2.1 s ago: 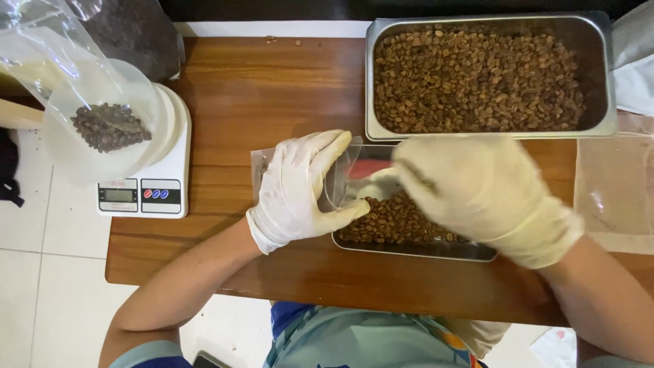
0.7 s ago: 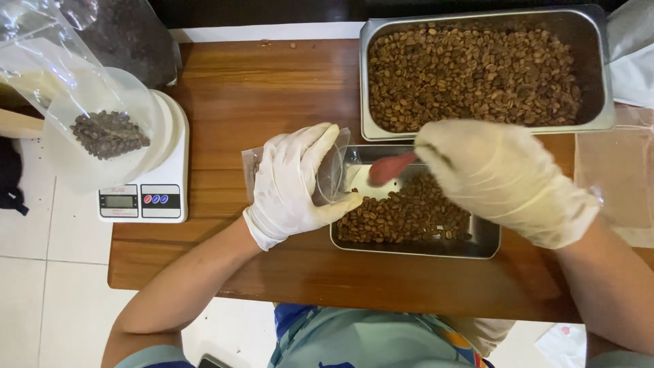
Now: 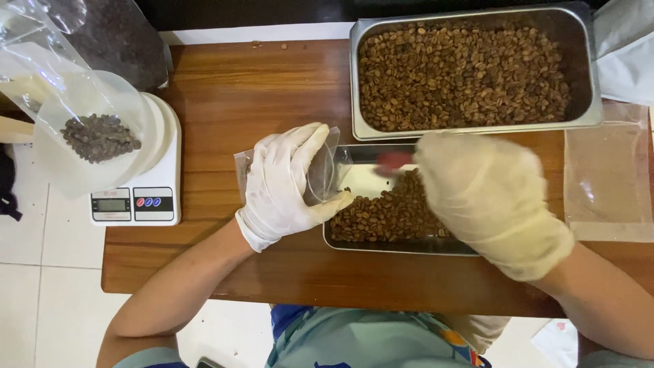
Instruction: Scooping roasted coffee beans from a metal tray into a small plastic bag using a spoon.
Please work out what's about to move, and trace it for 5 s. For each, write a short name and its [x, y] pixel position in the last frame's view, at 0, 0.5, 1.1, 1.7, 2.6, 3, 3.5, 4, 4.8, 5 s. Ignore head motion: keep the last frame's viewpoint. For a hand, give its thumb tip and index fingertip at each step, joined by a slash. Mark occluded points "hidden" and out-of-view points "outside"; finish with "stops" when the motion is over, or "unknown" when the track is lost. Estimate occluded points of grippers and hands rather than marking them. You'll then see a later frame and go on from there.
red plastic spoon: [399, 159] [365, 182] [394, 146] [369, 173] [393, 150] [362, 155] [428, 159] [407, 187] [424, 219] [381, 196]
right hand: [421, 162]/[431, 173] [382, 171]/[400, 181] [424, 133]/[434, 166] [384, 167]/[407, 174] [421, 138]/[435, 150] [410, 158]/[404, 170] [417, 180]/[453, 147] [427, 217]/[424, 208] [452, 229]/[415, 217] [413, 218]/[408, 206]

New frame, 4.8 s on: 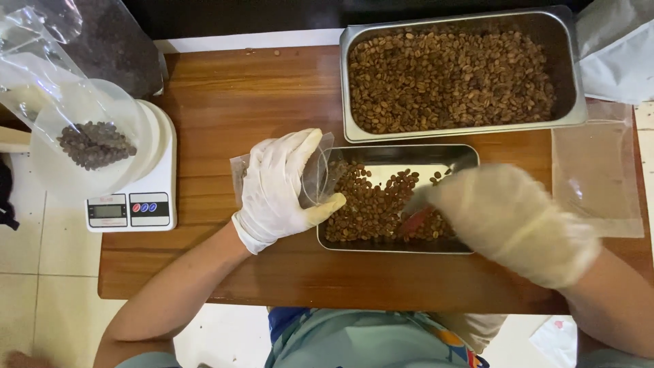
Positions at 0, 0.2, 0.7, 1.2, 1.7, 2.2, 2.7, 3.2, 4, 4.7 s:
red plastic spoon: [417, 220] [375, 198] [436, 226] [463, 204] [462, 196] [440, 182] [421, 170] [429, 181] [442, 199] [456, 216]
right hand: [444, 230]/[408, 218] [407, 219]/[401, 208] [423, 210]/[417, 204] [466, 199]/[474, 202] [460, 179]/[476, 186] [449, 147]/[454, 156] [459, 177]/[425, 158] [421, 159]/[433, 166] [436, 185]/[432, 183] [447, 201]/[467, 226]

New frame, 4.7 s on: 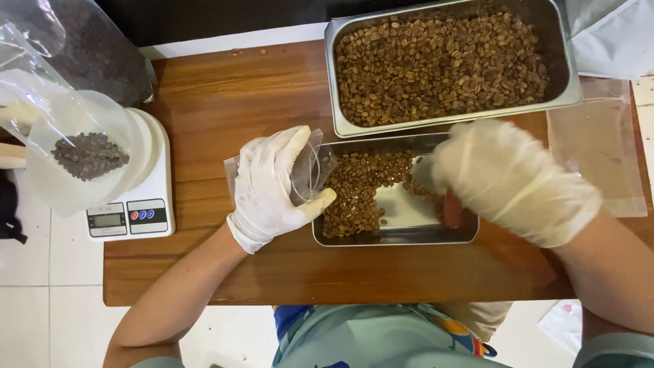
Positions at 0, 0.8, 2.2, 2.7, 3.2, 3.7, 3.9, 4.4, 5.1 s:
red plastic spoon: [452, 204] [430, 175] [388, 173] [451, 152] [465, 163] [426, 186] [432, 183] [422, 150] [390, 175]
small clear plastic bag with beans: [281, 170] [282, 170] [281, 170] [273, 172] [295, 200] [279, 181] [289, 181] [275, 189] [270, 186]
left hand: [330, 191]/[307, 133] [331, 191]/[307, 133] [341, 206]/[312, 130] [342, 208]/[315, 131] [363, 243]/[333, 167] [332, 231]/[310, 154] [340, 235]/[320, 151] [338, 218]/[303, 138] [332, 214]/[308, 147]
right hand: [441, 190]/[463, 214] [427, 181]/[439, 171] [414, 164]/[409, 161] [484, 140]/[477, 142] [505, 148]/[496, 148] [465, 175]/[454, 172] [471, 164]/[465, 167] [466, 135]/[454, 142] [414, 159]/[421, 172]

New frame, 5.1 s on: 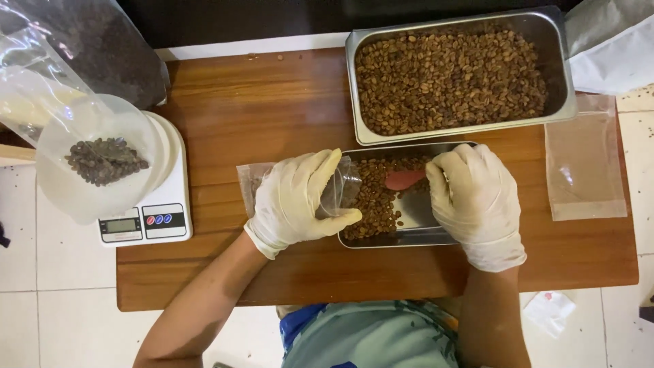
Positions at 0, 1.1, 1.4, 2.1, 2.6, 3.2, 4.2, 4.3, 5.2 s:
red plastic spoon: [411, 178] [413, 182] [416, 173] [426, 152] [400, 170] [402, 183] [419, 174] [424, 165] [402, 182]
left hand: [358, 214]/[338, 151] [372, 218]/[335, 161] [373, 222]/[339, 154] [365, 215]/[336, 153] [364, 215]/[330, 149] [369, 219]/[336, 148] [371, 225]/[342, 155] [373, 225]/[343, 154] [373, 219]/[341, 151]
right hand: [434, 163]/[440, 175] [436, 168]/[442, 177] [453, 159]/[447, 176] [444, 164]/[444, 162] [426, 180]/[419, 171] [425, 182]/[416, 178] [453, 176]/[436, 171] [469, 173]/[448, 165] [432, 184]/[416, 177]

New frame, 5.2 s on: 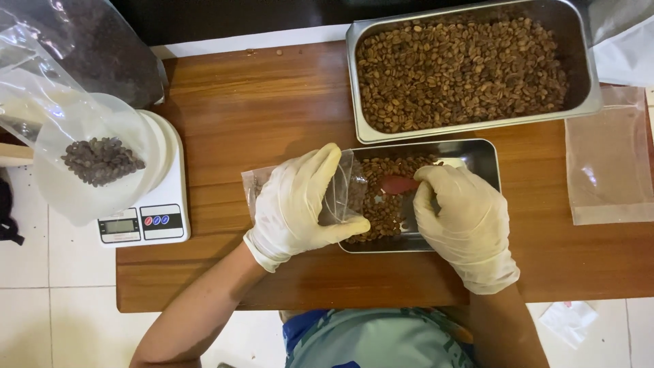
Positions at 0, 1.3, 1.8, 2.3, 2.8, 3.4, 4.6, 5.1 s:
red plastic spoon: [405, 184] [418, 182] [400, 193] [413, 185] [419, 177] [402, 184] [414, 181] [404, 187]
right hand: [437, 186]/[420, 178] [458, 185]/[433, 177] [427, 191]/[411, 186] [453, 185]/[427, 179] [466, 185]/[439, 174] [429, 184]/[413, 176] [456, 188]/[429, 177] [435, 186]/[419, 181]

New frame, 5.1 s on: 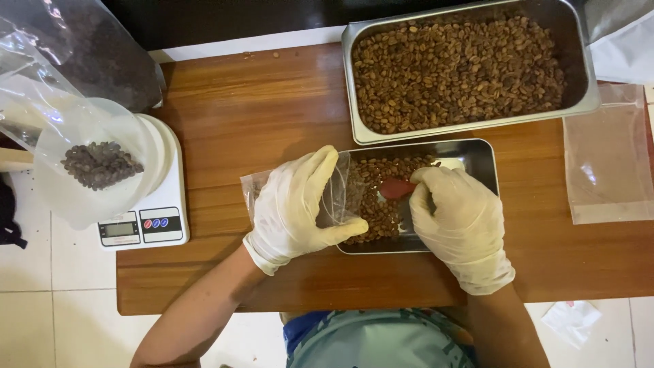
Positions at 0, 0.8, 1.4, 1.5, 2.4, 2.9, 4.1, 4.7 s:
red plastic spoon: [402, 188] [383, 184] [403, 187] [400, 187] [375, 183] [402, 185] [395, 181] [401, 172]
right hand: [432, 186]/[416, 182] [431, 190]/[404, 184] [432, 188]/[414, 179] [429, 187]/[413, 178] [422, 199]/[397, 187] [434, 187]/[413, 178] [431, 184]/[409, 176] [455, 189]/[423, 181]

